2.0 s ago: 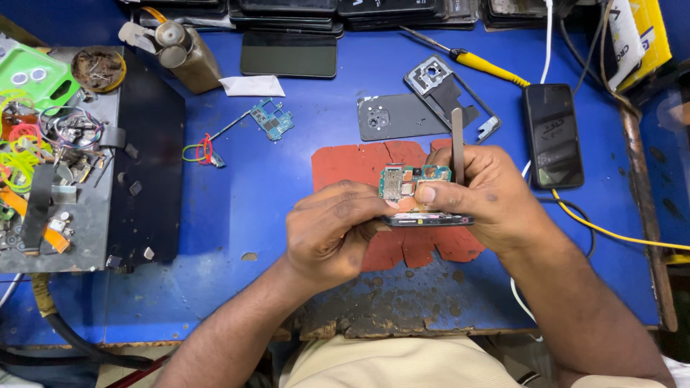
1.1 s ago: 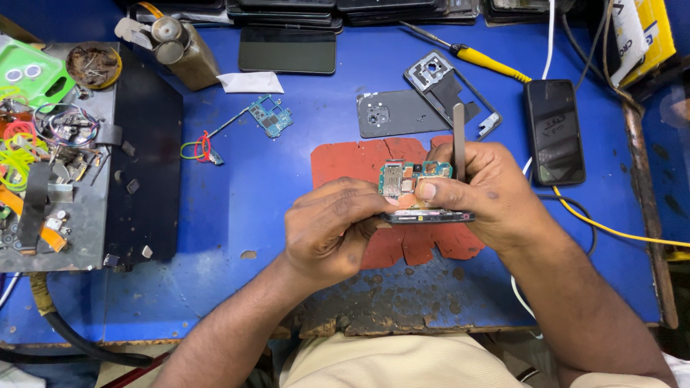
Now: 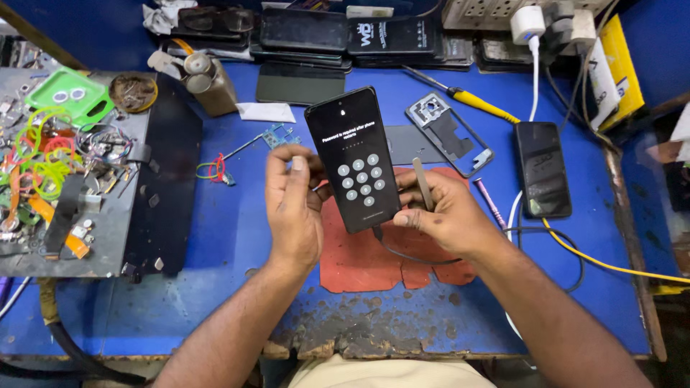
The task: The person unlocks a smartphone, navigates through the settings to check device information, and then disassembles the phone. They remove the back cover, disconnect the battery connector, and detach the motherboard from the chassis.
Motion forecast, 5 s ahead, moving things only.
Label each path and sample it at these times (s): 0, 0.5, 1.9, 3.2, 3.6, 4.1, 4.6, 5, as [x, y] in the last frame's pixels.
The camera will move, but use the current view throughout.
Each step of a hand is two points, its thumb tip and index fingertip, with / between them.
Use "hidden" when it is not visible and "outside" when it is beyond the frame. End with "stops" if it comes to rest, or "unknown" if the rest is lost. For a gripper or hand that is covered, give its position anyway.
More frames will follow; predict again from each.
black smartphone with exposed motherboard: [354, 161] [352, 169] [368, 180] [353, 168] [356, 170] [371, 178] [367, 176] [364, 175]
metal tweezers: [424, 186] [442, 186] [408, 243] [397, 266] [398, 266] [397, 246] [385, 254] [400, 244]
left hand: [297, 156]/[307, 148] [311, 162]/[372, 153] [332, 175]/[390, 173] [309, 164]/[376, 158] [311, 166]/[379, 160] [332, 177]/[390, 174] [326, 175]/[387, 169] [323, 174]/[384, 165]
right hand: [398, 216]/[390, 187] [420, 192]/[417, 182] [394, 225]/[412, 225] [397, 257]/[369, 223] [394, 249]/[370, 218] [395, 227]/[374, 186] [388, 232]/[361, 200] [399, 224]/[378, 190]

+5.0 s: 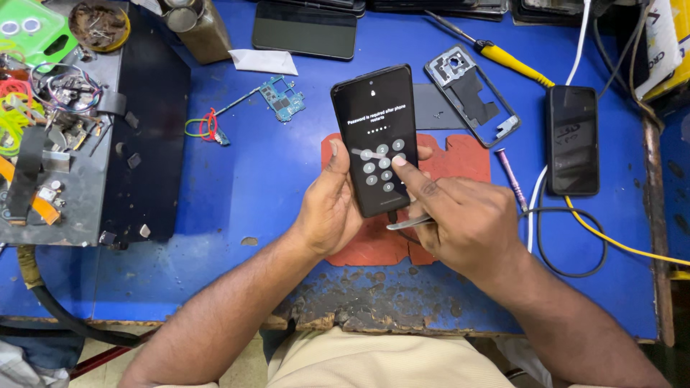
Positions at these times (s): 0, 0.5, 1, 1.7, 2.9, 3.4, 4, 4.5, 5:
black smartphone with exposed motherboard: [377, 141] [376, 140] [377, 141] [395, 161] [390, 156] [387, 154] [392, 158] [390, 157] [383, 153]
metal tweezers: [415, 222] [435, 224] [442, 220] [447, 213] [431, 222] [434, 224] [441, 210] [455, 209] [452, 147]
left hand: [331, 138]/[400, 131] [326, 135]/[397, 128] [331, 137]/[398, 130] [347, 152]/[413, 158] [342, 151]/[402, 151] [342, 148]/[406, 150] [344, 153]/[406, 151] [346, 150]/[413, 152] [339, 145]/[408, 147]
right hand: [413, 199]/[395, 160] [439, 188]/[414, 159] [427, 192]/[424, 166] [427, 178]/[432, 136] [426, 185]/[411, 152] [412, 195]/[429, 187] [428, 177]/[423, 133] [454, 169]/[441, 134] [447, 156]/[459, 150]

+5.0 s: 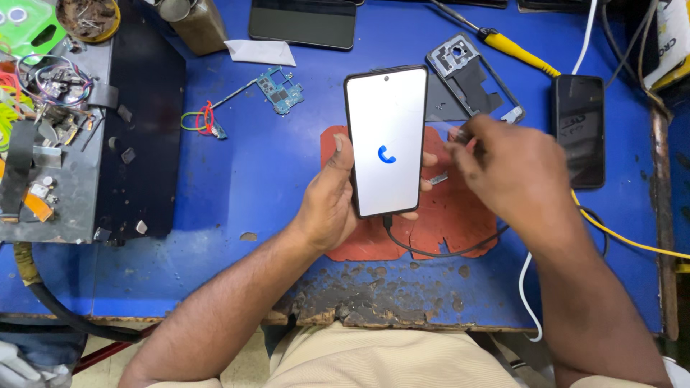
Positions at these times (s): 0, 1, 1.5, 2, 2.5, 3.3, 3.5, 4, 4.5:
black smartphone with exposed motherboard: [386, 142] [377, 140] [380, 139] [381, 141] [380, 143] [374, 137] [372, 135] [373, 136] [384, 143]
metal tweezers: [458, 136] [451, 173] stops
left hand: [339, 134]/[411, 135] [336, 134]/[399, 129] [336, 132]/[401, 133] [335, 136]/[401, 134] [333, 136]/[403, 136] [329, 133]/[396, 124] [324, 131]/[394, 121] [326, 132]/[396, 124] [340, 138]/[410, 135]
right hand: [452, 145]/[464, 139] [429, 202]/[439, 203] [472, 205]/[472, 196] [470, 199]/[475, 190] [449, 215]/[454, 212] [420, 213]/[397, 197] [426, 213]/[403, 192] [428, 216]/[401, 197] [398, 220]/[375, 196]

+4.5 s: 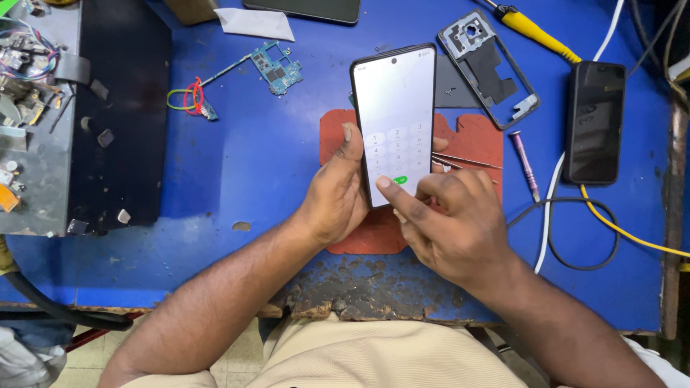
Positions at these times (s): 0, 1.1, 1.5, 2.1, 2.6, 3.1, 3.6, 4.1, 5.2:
left hand: [347, 121]/[423, 120] [338, 119]/[413, 109] [340, 118]/[416, 114] [343, 118]/[416, 112] [352, 120]/[417, 111] [351, 115]/[415, 106] [356, 112]/[422, 103] [355, 107]/[423, 99] [349, 106]/[418, 99]
right hand: [405, 211]/[382, 186] [441, 198]/[423, 171] [452, 201]/[439, 189] [447, 205]/[430, 190] [405, 202]/[394, 156] [435, 228]/[442, 230] [408, 257]/[446, 254] [400, 261]/[441, 257] [403, 252]/[443, 253]

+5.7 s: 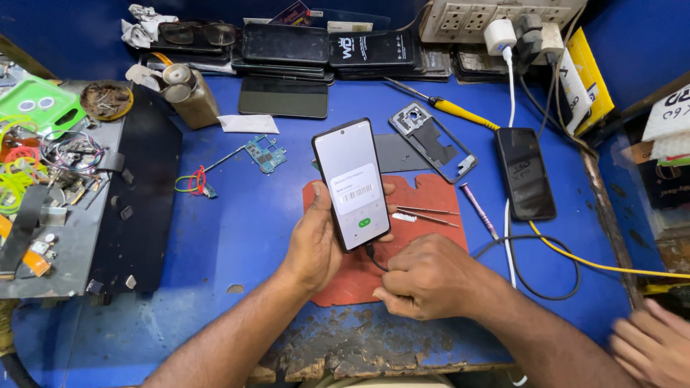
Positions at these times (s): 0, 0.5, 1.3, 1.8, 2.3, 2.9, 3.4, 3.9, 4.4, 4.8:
black smartphone with exposed motherboard: [353, 185] [351, 185] [348, 185] [348, 187] [350, 188] [348, 187] [348, 187] [353, 190] [356, 193] [370, 204]
left hand: [316, 180]/[371, 170] [314, 180]/[369, 170] [313, 180]/[365, 172] [311, 181]/[362, 174] [314, 181]/[367, 179] [309, 181]/[363, 176] [310, 180]/[367, 176] [312, 183]/[364, 182] [315, 190]/[365, 185] [329, 197]/[387, 208]
right hand: [381, 296]/[414, 292] [384, 292]/[414, 289] [406, 232]/[382, 212] [395, 239]/[369, 211] [402, 232]/[380, 216] [386, 258]/[363, 251] [401, 247]/[374, 232] [399, 236]/[378, 215] [389, 235]/[382, 206] [388, 232]/[391, 181]

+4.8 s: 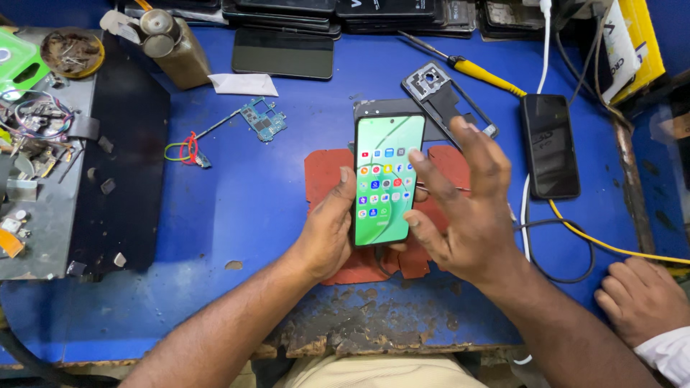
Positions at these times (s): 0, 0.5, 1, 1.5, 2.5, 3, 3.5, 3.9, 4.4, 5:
black smartphone with exposed motherboard: [386, 180] [379, 176] [374, 171] [371, 170] [377, 172] [375, 170] stops
left hand: [341, 171]/[404, 184] [335, 166]/[392, 169] [327, 163]/[385, 164] [324, 157]/[393, 162] [331, 160]/[393, 163] [329, 161]/[390, 165] [326, 160]/[393, 161] stops
right hand: [405, 211]/[414, 155] [419, 203]/[427, 164] [430, 214]/[408, 200] [420, 227]/[396, 212] [417, 208]/[405, 181] [409, 214]/[397, 186] [412, 222]/[387, 201] [412, 222]/[390, 204] [411, 218]/[389, 198] [417, 218]/[394, 205]

